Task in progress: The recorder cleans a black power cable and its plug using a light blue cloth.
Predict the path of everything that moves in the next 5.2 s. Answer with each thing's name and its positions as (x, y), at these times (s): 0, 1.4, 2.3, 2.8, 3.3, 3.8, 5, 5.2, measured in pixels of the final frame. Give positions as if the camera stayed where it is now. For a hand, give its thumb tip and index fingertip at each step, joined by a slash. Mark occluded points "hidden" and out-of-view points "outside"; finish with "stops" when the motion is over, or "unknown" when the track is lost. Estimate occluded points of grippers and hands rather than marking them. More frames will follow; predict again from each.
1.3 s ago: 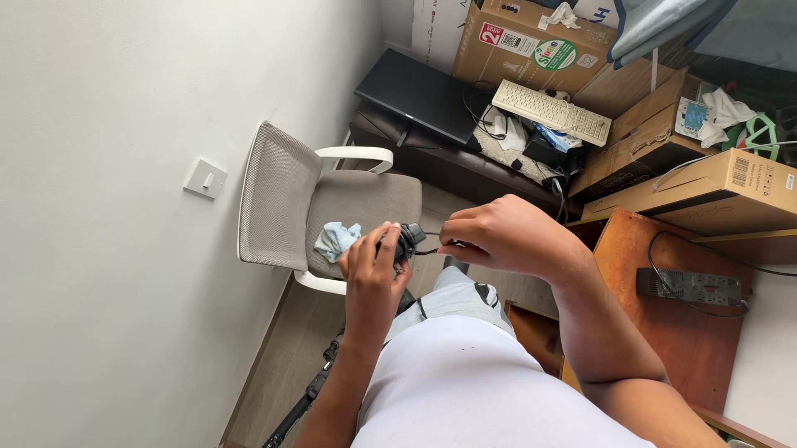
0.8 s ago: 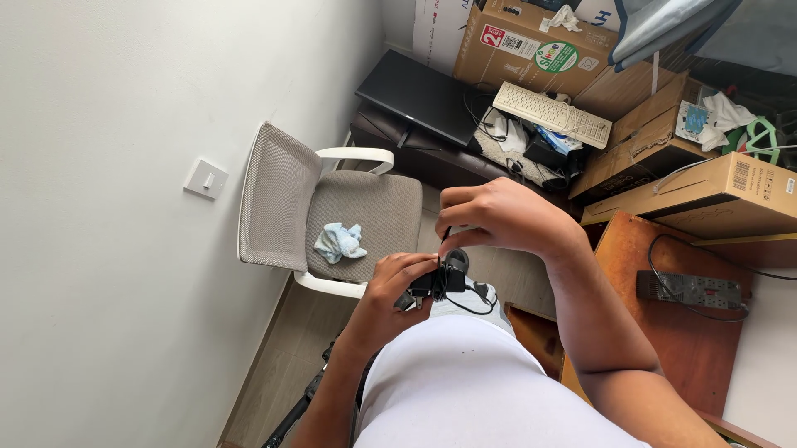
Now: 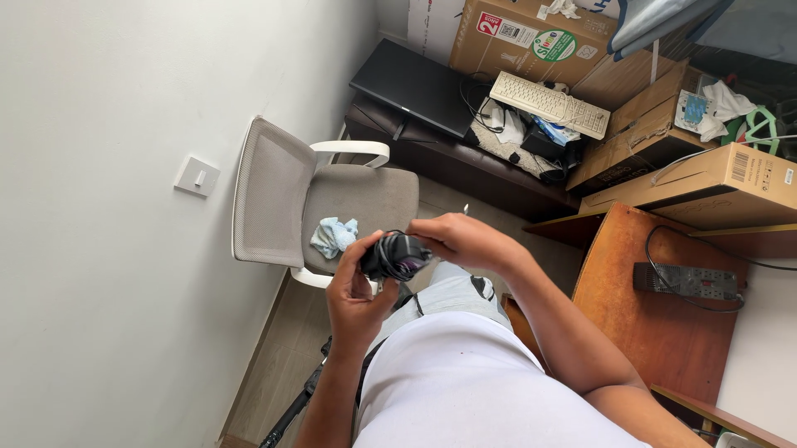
black power adapter with thin cord: (396, 256) (366, 242) (415, 281) (398, 271) (362, 246) (361, 243) (397, 256) (398, 270)
left hand: (400, 277)/(378, 235) (372, 258)/(355, 229) (410, 301)/(418, 258) (396, 291)/(385, 246) (360, 265)/(342, 231) (364, 262)/(343, 229) (399, 275)/(395, 238) (404, 285)/(403, 246)
right hand: (418, 249)/(417, 243) (429, 265)/(441, 266) (427, 241)/(428, 230) (414, 247)/(412, 240) (401, 257)/(408, 251) (405, 271)/(405, 263) (414, 275)/(424, 259) (413, 280)/(414, 260)

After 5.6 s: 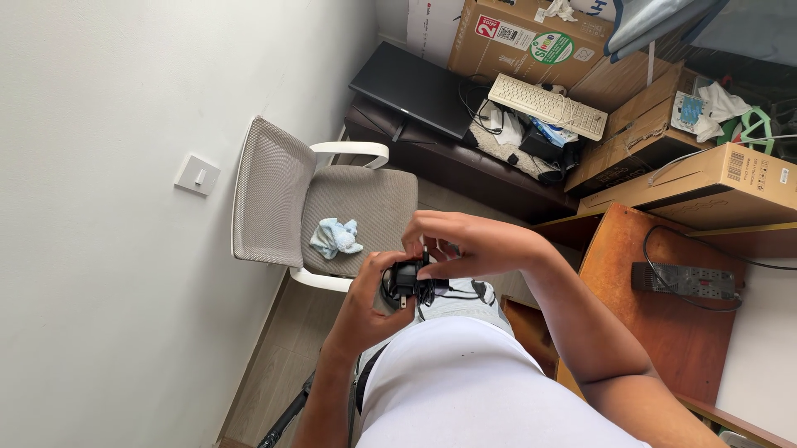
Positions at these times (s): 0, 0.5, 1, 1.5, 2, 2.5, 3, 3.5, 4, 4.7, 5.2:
black power adapter with thin cord: (412, 281) (408, 284) (416, 241) (451, 207) (496, 170) (559, 141) (575, 117) (554, 115) (489, 124) (368, 169) (372, 163)
left hand: (416, 304)/(407, 257) (397, 305)/(386, 261) (410, 259)/(405, 229) (448, 227)/(413, 185) (498, 190)/(475, 156) (576, 161)/(552, 121) (586, 129)/(551, 111) (574, 116)/(548, 111) (504, 123)/(485, 121) (379, 168)/(375, 176) (379, 159)/(373, 169)
right hand: (420, 276)/(411, 254) (419, 273)/(401, 250) (436, 228)/(400, 217) (478, 189)/(439, 182) (526, 156)/(505, 139) (586, 124)/(568, 107) (603, 98)/(572, 94) (567, 92)/(557, 83) (509, 106)/(506, 95) (384, 172)/(372, 147) (388, 169)/(378, 140)

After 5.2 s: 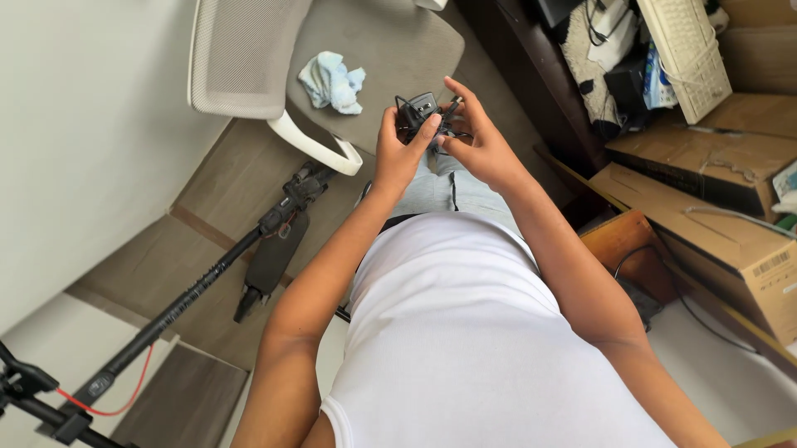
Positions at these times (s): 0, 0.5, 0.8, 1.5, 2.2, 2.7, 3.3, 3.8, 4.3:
black power adapter with thin cord: (422, 116) (504, 122) (533, 129) (668, 110) (796, 118) outside outside outside outside
left hand: (434, 119)/(419, 116) (492, 124)/(484, 118) (510, 134)/(507, 117) (615, 128)/(602, 102) (717, 136)/(703, 105) (759, 155)/(742, 128) (791, 179)/outside outside outside
right hand: (440, 144)/(447, 82) (511, 128)/(509, 120) (538, 134)/(537, 133) (631, 128)/(630, 117) (723, 132)/(693, 120) (779, 165)/(748, 157) (793, 189)/(795, 185) outside outside

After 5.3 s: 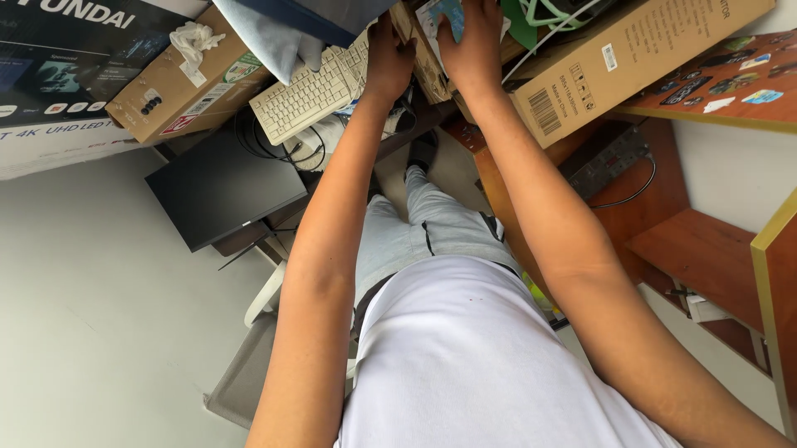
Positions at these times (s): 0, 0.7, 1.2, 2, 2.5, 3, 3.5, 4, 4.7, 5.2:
left hand: (414, 42)/(391, 4) (403, 51)/(388, 43) (328, 207)/(330, 202) (376, 229)/(375, 229) (395, 239)/(390, 235) (411, 251)/(406, 245) (476, 259)/(477, 258) (721, 351)/(747, 337) outside outside
right hand: (443, 21)/outside (422, 82)/(436, 40) (418, 185)/(427, 146) (429, 279)/(436, 265) (463, 288)/(462, 283) (503, 304)/(500, 299) (580, 331)/(575, 317) (672, 375)/(679, 355) outside (768, 292)/outside

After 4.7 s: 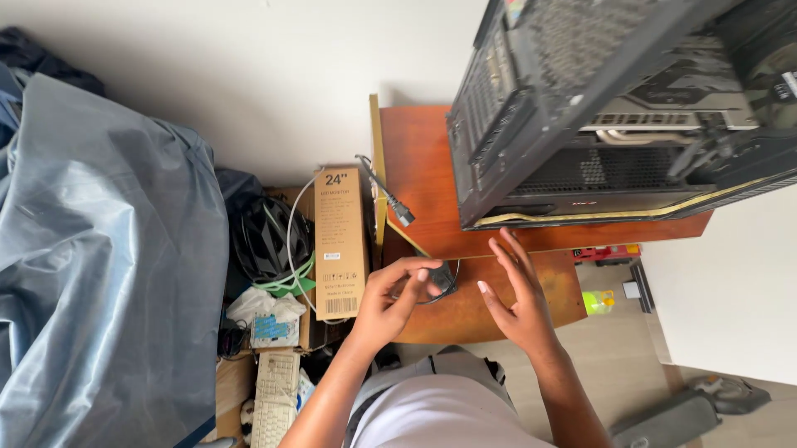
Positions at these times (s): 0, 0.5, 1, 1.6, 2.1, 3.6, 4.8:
thick black power cable: (432, 300) (432, 300) (432, 300) (432, 300) (432, 300) (424, 311) (411, 297)
left hand: (423, 274)/(439, 267) (411, 249)/(422, 239) (403, 243)/(410, 235) (435, 269)/(455, 253) (421, 245)/(417, 224) (417, 303)/(414, 302) (447, 283)/(425, 283)
right hand: (482, 286)/(490, 243) (447, 279)/(466, 232) (446, 277)/(466, 233) (463, 284)/(472, 239) (489, 296)/(485, 260) (449, 256)/(445, 268) (436, 233)/(431, 226)

